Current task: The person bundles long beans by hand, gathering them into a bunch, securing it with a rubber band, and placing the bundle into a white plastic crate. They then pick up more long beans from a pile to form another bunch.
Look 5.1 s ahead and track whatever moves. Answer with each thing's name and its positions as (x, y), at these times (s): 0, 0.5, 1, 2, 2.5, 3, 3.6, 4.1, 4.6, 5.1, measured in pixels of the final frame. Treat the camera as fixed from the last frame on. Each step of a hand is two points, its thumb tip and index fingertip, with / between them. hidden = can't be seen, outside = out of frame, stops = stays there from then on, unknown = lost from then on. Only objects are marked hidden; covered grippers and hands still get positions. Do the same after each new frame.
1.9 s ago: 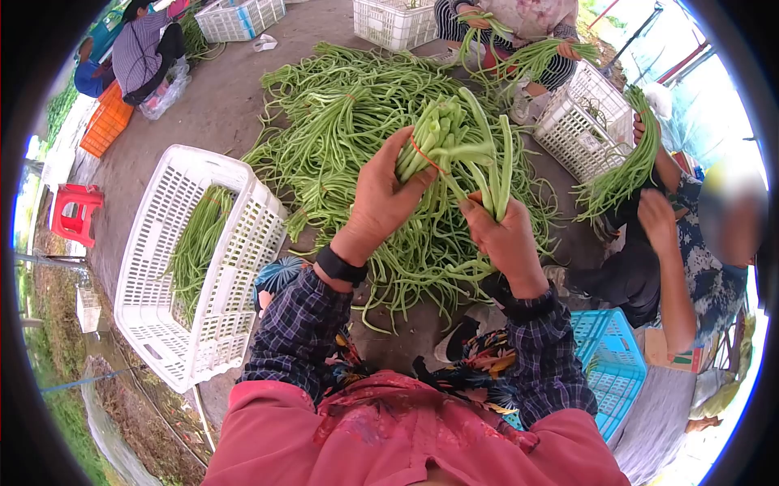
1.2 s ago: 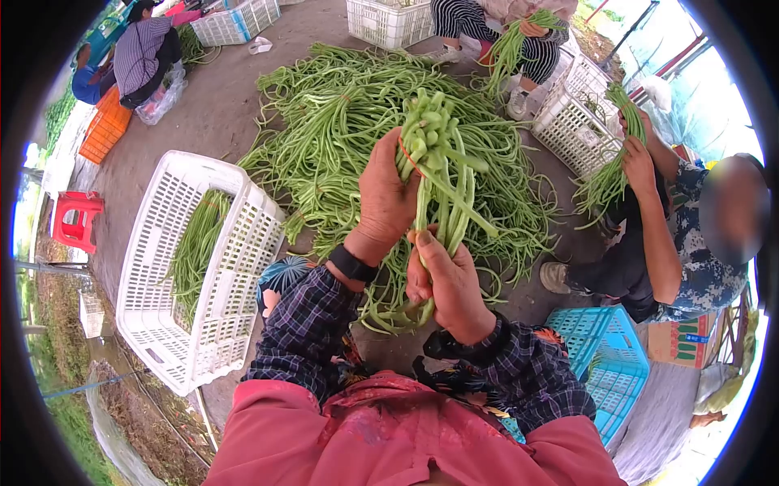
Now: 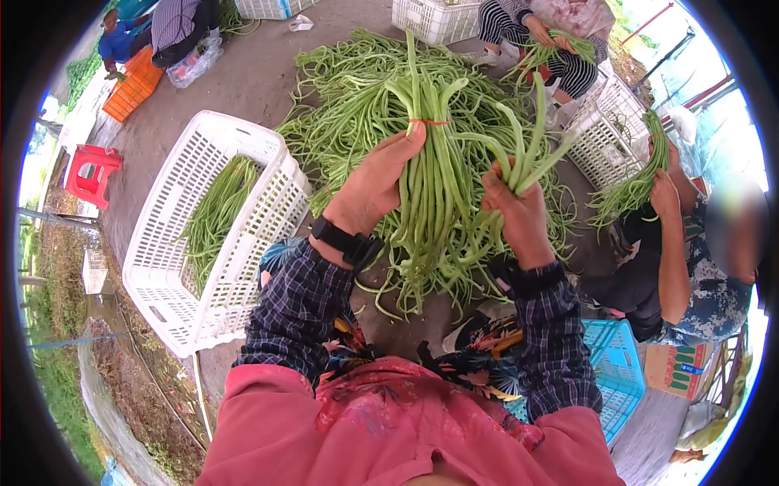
bundle of long beans with red rubber band: (428, 170) (434, 172) (430, 165) (379, 129) (371, 133) (399, 141) (436, 129) (451, 136) (436, 159) (377, 135)
handful of loose pale long beans: (517, 170) (500, 167) (515, 163) (532, 190) (579, 228) (532, 179) (487, 159) (507, 164) (476, 159) (531, 211)
left hand: (418, 123)/(444, 132) (431, 141)/(444, 140) (419, 131)/(432, 133) (345, 88)/(356, 87) (324, 91)/(345, 84) (369, 96)/(391, 90) (449, 143)/(431, 105) (471, 173)/(460, 110) (432, 112)/(437, 110) (320, 88)/(367, 91)
right hand: (489, 176)/(493, 171) (466, 180)/(471, 169) (480, 166)/(481, 159) (535, 192)/(524, 196) (625, 209)/(618, 206) (514, 170)/(519, 162) (446, 164)/(457, 152) (486, 185)/(478, 155) (450, 173)/(443, 160) (531, 197)/(523, 184)

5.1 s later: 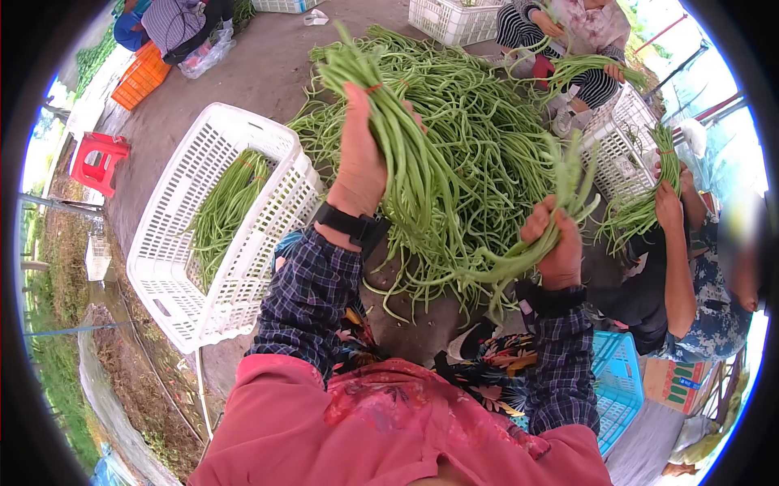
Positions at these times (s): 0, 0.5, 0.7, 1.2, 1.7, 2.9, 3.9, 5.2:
bundle of long beans with red rubber band: (402, 140) (450, 160) (453, 158) (453, 163) hidden (417, 153) (394, 161) (461, 201)
handful of loose pale long beans: (550, 225) (515, 181) (525, 176) (515, 178) (514, 192) (491, 203) (672, 338) (578, 423)
left hand: (344, 87)/(392, 93) (456, 124)/(465, 122) (447, 116)/(468, 119) (439, 112)/(472, 126) unknown
right hand: (551, 211)/(544, 197) (473, 191)/(484, 173) (487, 183)/(496, 168) (483, 183)/(494, 155) (510, 176)/(504, 171) (464, 215)/(464, 205) unknown

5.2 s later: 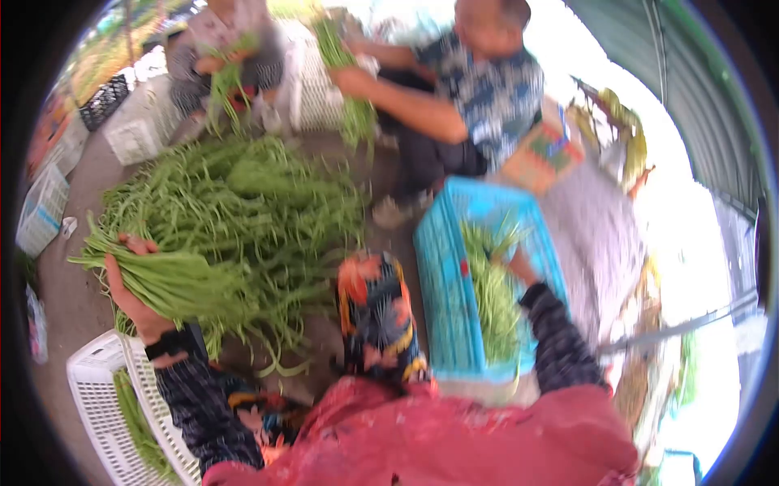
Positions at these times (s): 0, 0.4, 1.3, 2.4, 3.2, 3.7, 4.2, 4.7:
bundle of long beans with red rubber band: (177, 279) (138, 276) (170, 260) (186, 261) (185, 246) (191, 241) (173, 240) (164, 239)
left hand: (108, 259)/(120, 240) (100, 264)/(125, 234) (162, 252)/(166, 237) (163, 253)/(176, 244) (191, 250)/(189, 234) (188, 244)/(187, 231) (177, 236)/(174, 222) (163, 232)/(158, 224)
right hand: (494, 258)/(515, 237) (323, 196)/(320, 150) (174, 261)/(172, 248) (192, 240)/(186, 229) (190, 251)/(184, 236) (207, 243)/(194, 220) (193, 249)/(196, 245) (188, 255)/(198, 252)

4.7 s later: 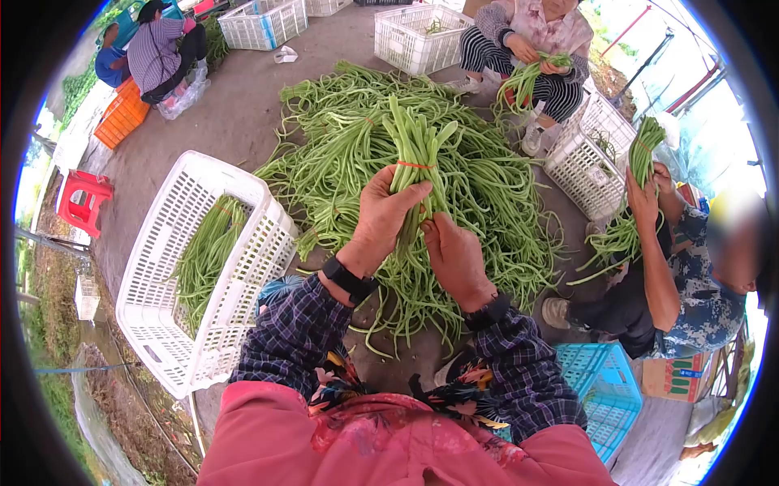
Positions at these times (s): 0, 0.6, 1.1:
bundle of long beans with red rubber band: (416, 188) (372, 165) (411, 183)
single long bean: hidden (479, 242) (503, 201)
left hand: (425, 184)/(423, 170) (372, 149)/(371, 142) (399, 173)/(410, 152)
right hand: (426, 226)/(436, 232) (480, 242)/(464, 246) (489, 219)/(491, 210)

